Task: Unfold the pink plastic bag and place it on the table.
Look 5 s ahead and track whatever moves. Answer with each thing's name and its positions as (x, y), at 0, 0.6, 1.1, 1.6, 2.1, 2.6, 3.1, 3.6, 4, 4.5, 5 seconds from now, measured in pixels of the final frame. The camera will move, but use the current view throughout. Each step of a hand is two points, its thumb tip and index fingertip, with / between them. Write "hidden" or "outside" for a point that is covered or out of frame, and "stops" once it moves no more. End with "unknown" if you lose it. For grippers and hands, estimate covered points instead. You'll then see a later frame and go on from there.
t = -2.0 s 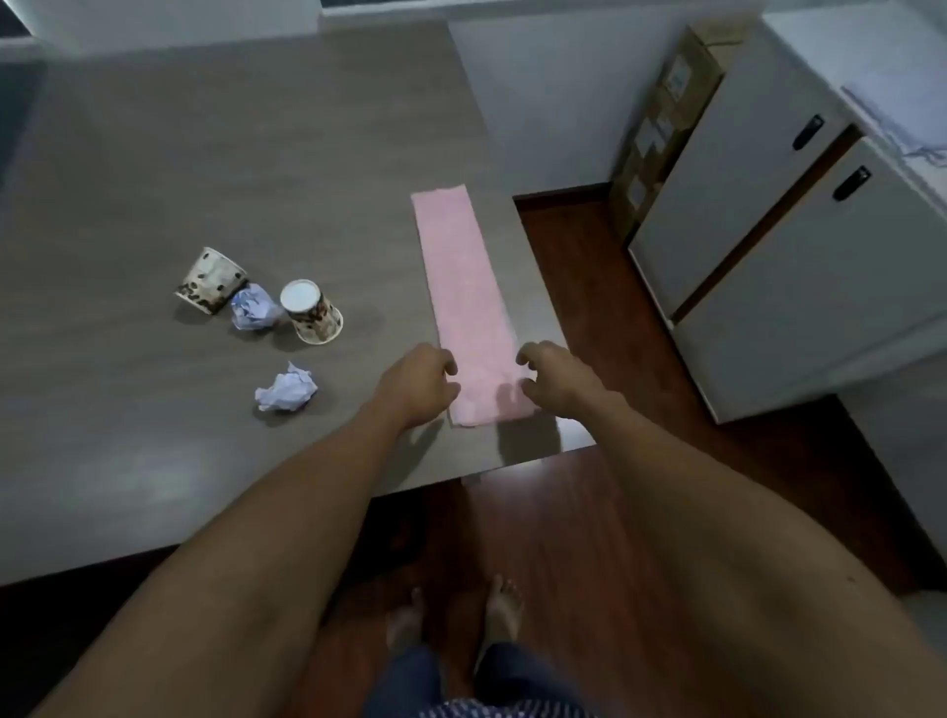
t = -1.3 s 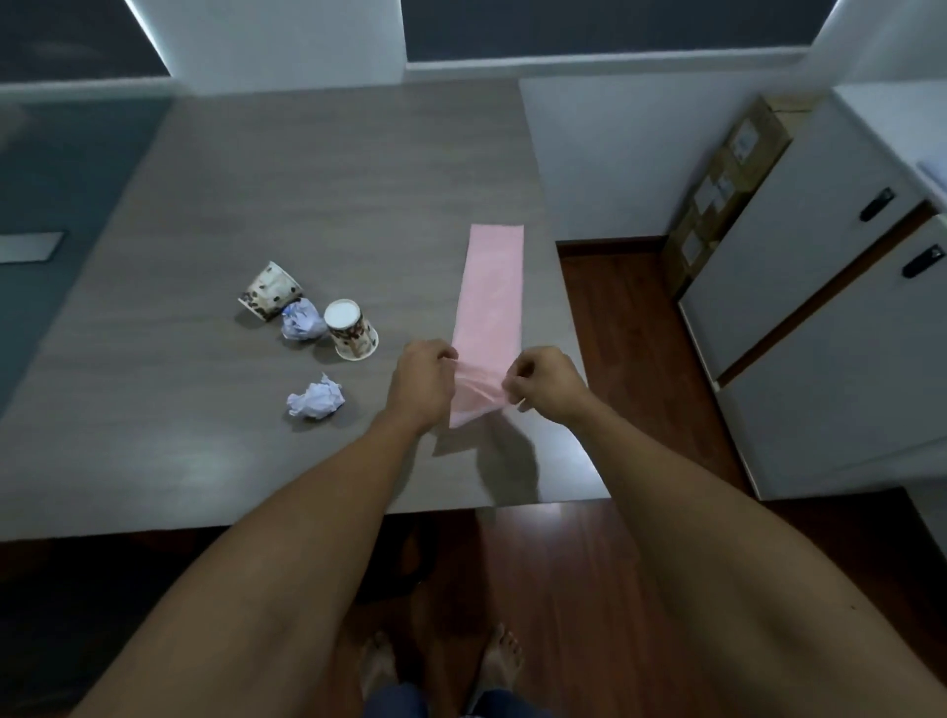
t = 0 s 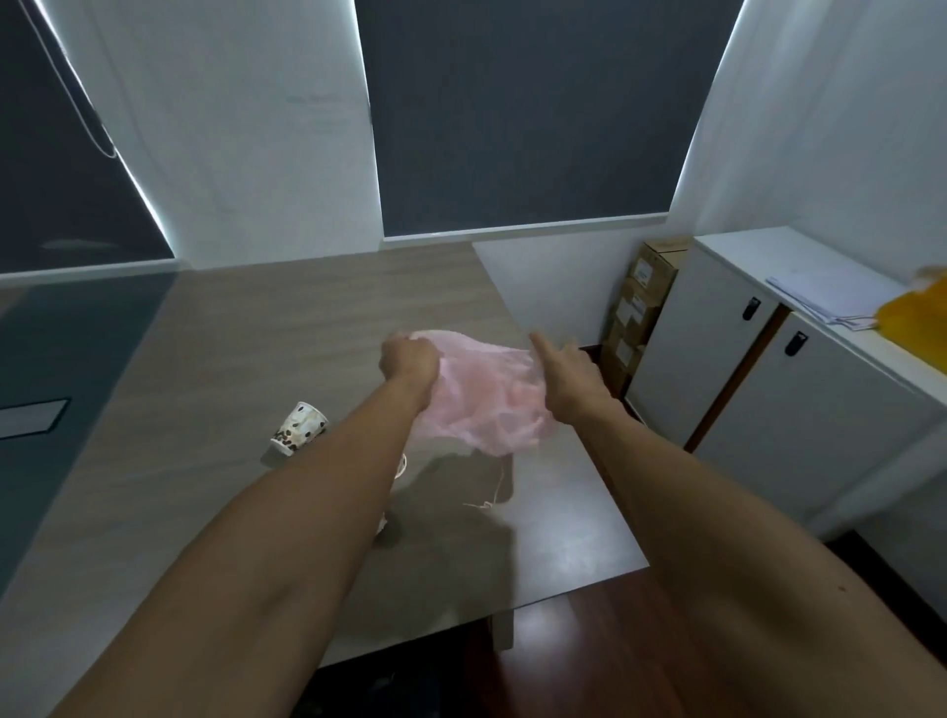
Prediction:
pink plastic bag: (482, 391) (470, 382) (482, 371) (431, 393) (420, 355) (429, 341) (434, 358) (437, 391) (369, 328) (234, 415) (147, 328)
left hand: (417, 356)/(424, 345) (376, 368)/(378, 369) (417, 335)/(389, 313) (386, 307)/(400, 314) (325, 290)/(338, 297) (327, 300)/(306, 271) (355, 415)/(334, 319) (359, 445)/(342, 403) (275, 421)/(251, 354) (90, 399)/(84, 369) (13, 375)/outside
right hand: (553, 396)/(540, 340) (560, 342)/(540, 339) (549, 313)/(542, 315) (497, 362)/(536, 351) (495, 347)/(476, 335) (513, 331)/(534, 304) (528, 353)/(517, 340) (520, 425)/(513, 372) (438, 363)/(461, 319) (314, 369)/(301, 340) (250, 298)/(248, 233)

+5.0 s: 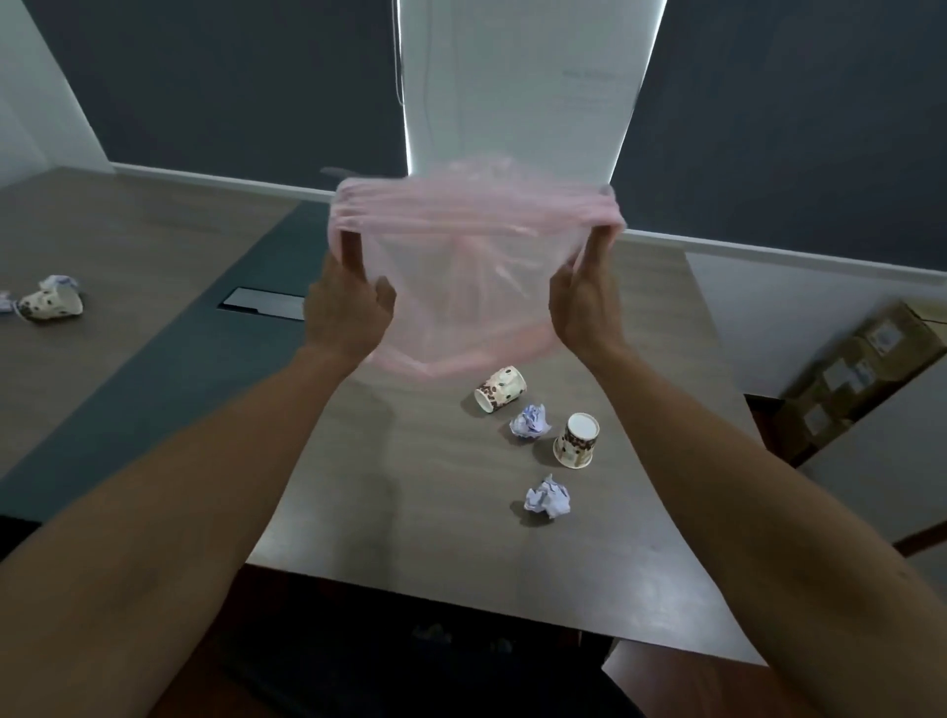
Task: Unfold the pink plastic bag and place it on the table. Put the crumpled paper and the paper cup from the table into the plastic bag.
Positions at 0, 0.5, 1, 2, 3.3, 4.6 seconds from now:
pink plastic bag: (471, 269) (430, 396) (409, 368) (418, 378) (421, 380) (423, 385)
patterned paper cup: (500, 389) (500, 389) (500, 389) (500, 389) (434, 405) (444, 413)
crumpled paper ball: (530, 422) (530, 422) (530, 422) (451, 393) (389, 415) (389, 415)
left hand: (385, 283)/(348, 220) (364, 434)/(333, 343) (357, 379)/(316, 350) (366, 373)/(377, 325) (395, 377)/(386, 332) (376, 371)/(388, 338)
right hand: (574, 267)/(601, 206) (510, 412)/(517, 332) (505, 384)/(481, 368) (459, 391)/(465, 378) (464, 401)/(455, 401) (452, 385)/(468, 407)

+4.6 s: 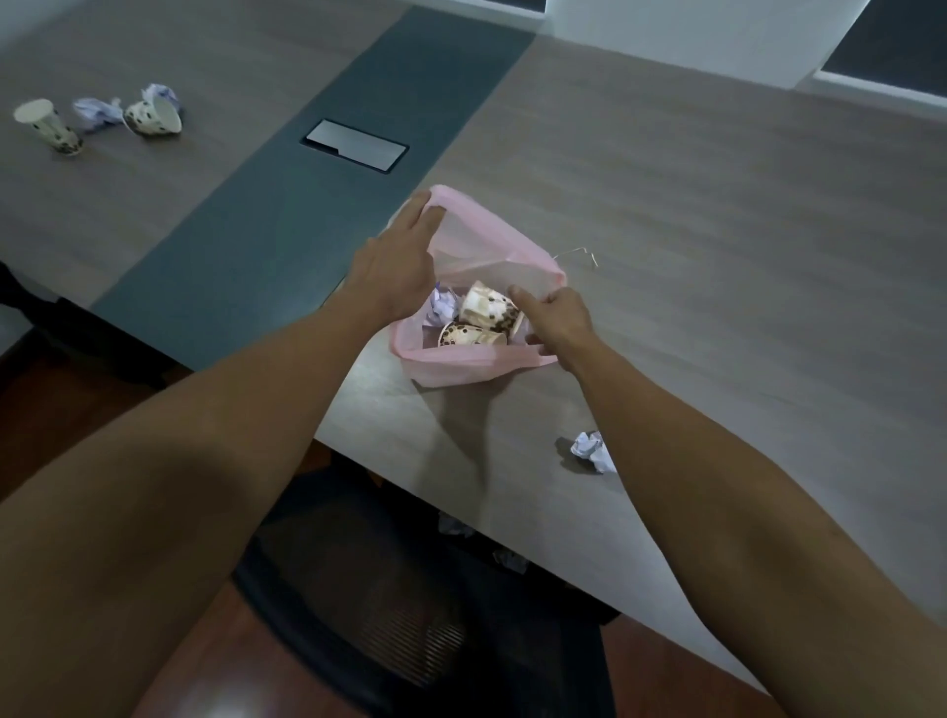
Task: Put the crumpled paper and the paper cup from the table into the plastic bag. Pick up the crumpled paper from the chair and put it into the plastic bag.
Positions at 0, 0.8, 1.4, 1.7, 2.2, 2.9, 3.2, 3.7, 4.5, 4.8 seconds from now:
pink plastic bag: (473, 284) (480, 295) (470, 287) (466, 294) (495, 288) (623, 359) (621, 362) (618, 353) (648, 397) (649, 402)
crumpled paper ball: (593, 452) (585, 449) (570, 392) stops
left hand: (416, 255)/(439, 213) (413, 274)/(434, 228) (397, 263)/(417, 218) (383, 273)/(401, 233) (384, 273)/(394, 216) (520, 349)/(545, 286) (545, 376)/(553, 283) (513, 406)/(551, 285) (468, 528)/(454, 451) (391, 623)/(367, 552)
right hand: (512, 290)/(528, 321) (569, 449)/(580, 447) (486, 284)/(484, 308) (531, 312)/(578, 292) (600, 238)/(583, 268) (770, 361)/(747, 394) (761, 381)/(757, 370) (712, 424)/(760, 320) (693, 534)/(687, 514) (668, 673)/(638, 620)

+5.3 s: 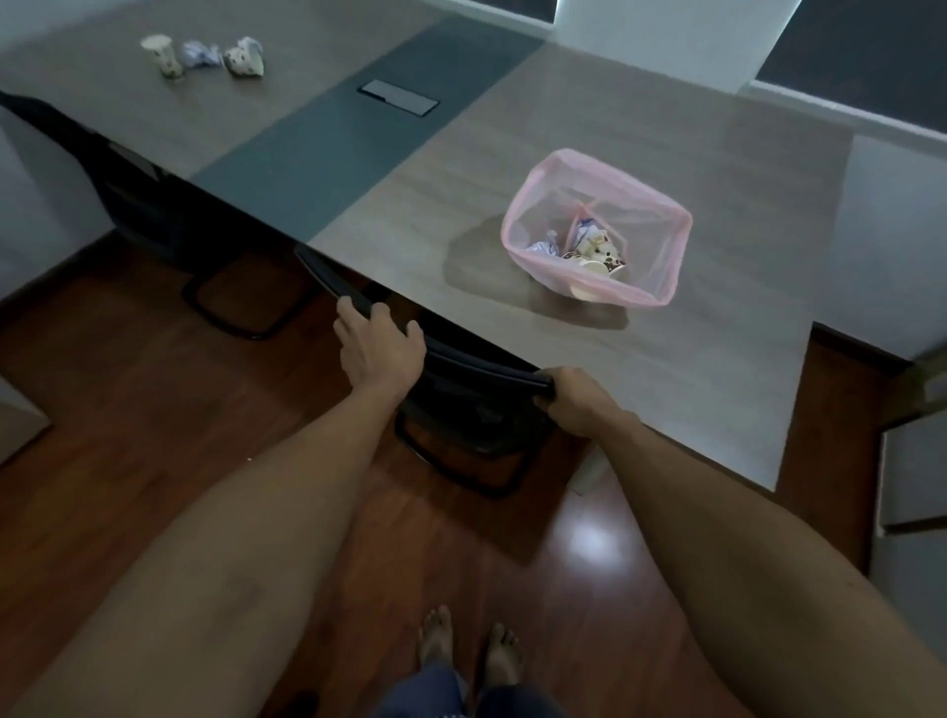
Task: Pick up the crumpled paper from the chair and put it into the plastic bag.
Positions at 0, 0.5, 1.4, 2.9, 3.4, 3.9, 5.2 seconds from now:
black mesh office chair: (459, 388) (449, 403) (311, 374) (318, 352) stops
crumpled paper ball: (449, 377) (449, 377) (449, 377) (367, 387) (401, 361) (504, 276) (595, 227)
crumpled paper ball: (491, 403) (491, 403) (491, 403) (366, 434) (378, 393) (426, 283) (553, 230)
left hand: (412, 323)/(386, 315) (404, 349)/(381, 328) (194, 312)/(181, 288) (386, 432)/(365, 415) (386, 398)/(365, 381) (435, 293)/(421, 274) (539, 210)/(538, 199)
right hand: (539, 397)/(532, 386) (513, 421)/(510, 412) (363, 435)/(359, 441) (387, 394)/(351, 384) (400, 375)/(381, 373) (496, 290)/(492, 269) (605, 221)/(604, 231)

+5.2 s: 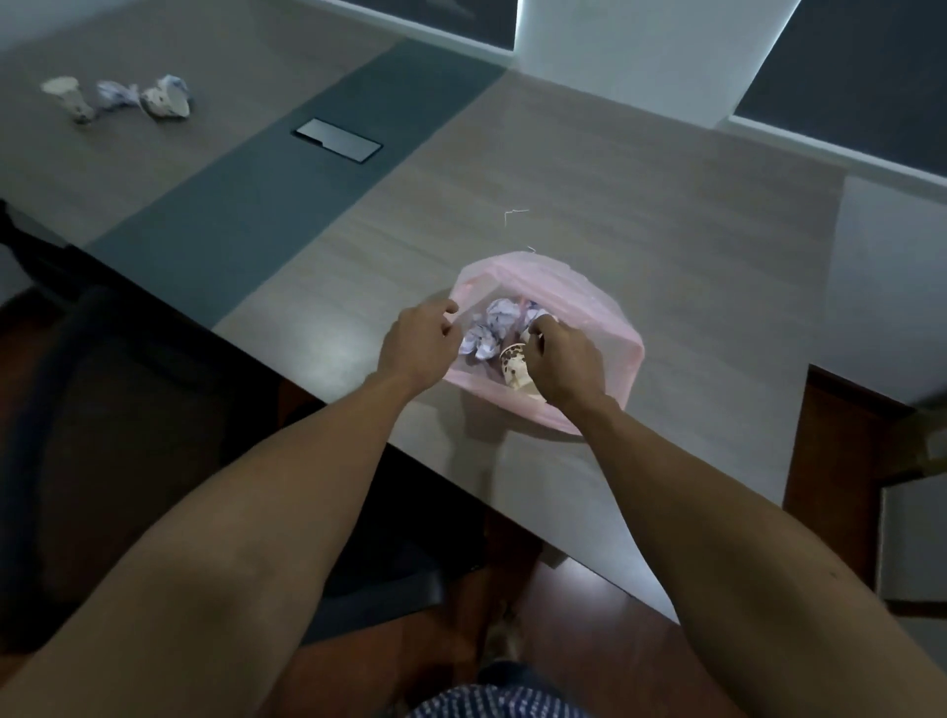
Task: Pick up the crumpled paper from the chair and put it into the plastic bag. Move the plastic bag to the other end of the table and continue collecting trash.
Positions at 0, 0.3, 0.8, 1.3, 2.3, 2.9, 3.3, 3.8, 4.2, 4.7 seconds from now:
black mesh office chair: (192, 459) (192, 459) (192, 459) (187, 486) (244, 534) (368, 539) (377, 541) (397, 541) stops
crumpled paper ball: (539, 320) (572, 392) stops
left hand: (453, 327)/(455, 309) (328, 364)/(331, 338) (37, 495)/(45, 452) (11, 498)/outside (108, 472)/(76, 421) (244, 473)/(220, 442) (262, 470)/(228, 447) (342, 449)/(345, 423) (439, 360)/(444, 342) (464, 322)/(470, 271)
right hand: (538, 335)/(539, 344) (452, 381)/(451, 370) (179, 567)/(204, 525) (66, 656)/(119, 573) (225, 663)/(233, 599) (477, 621)/(471, 611) (507, 620)/(509, 600) (558, 515)/(566, 485) (590, 408)/(599, 377) (595, 359)/(619, 332)

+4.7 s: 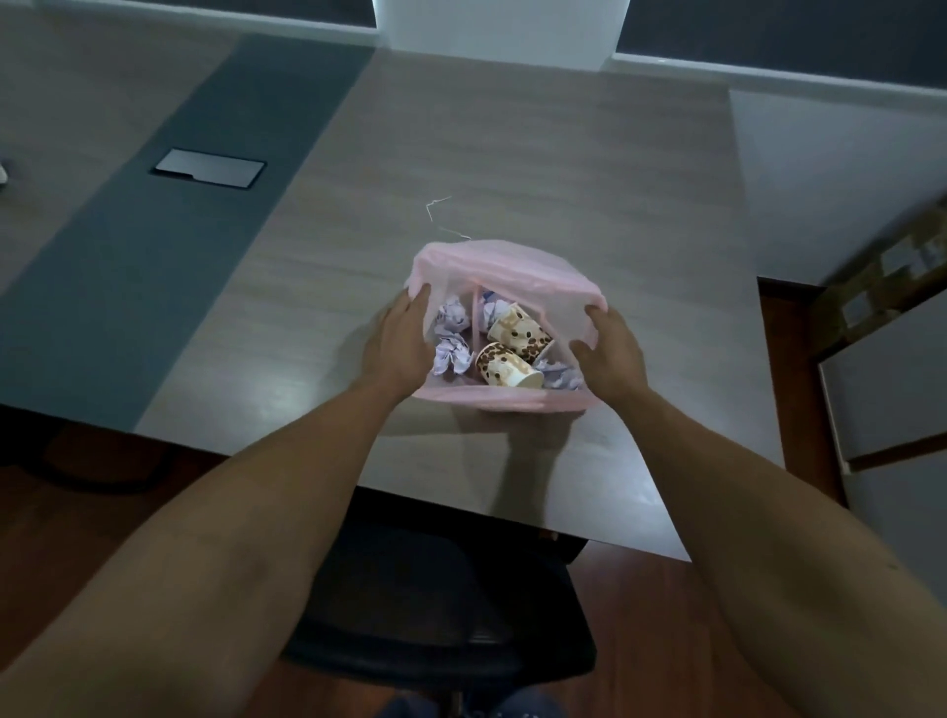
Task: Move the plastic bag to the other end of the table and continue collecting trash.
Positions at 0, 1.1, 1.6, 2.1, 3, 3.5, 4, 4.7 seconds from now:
pink plastic bag: (506, 326) outside outside outside outside outside outside outside
left hand: (430, 342)/(420, 285) outside outside outside outside outside outside outside
right hand: (577, 341)/(592, 306) (41, 235)/(5, 167) outside outside (13, 132)/(5, 82) (10, 136)/(3, 86) outside outside

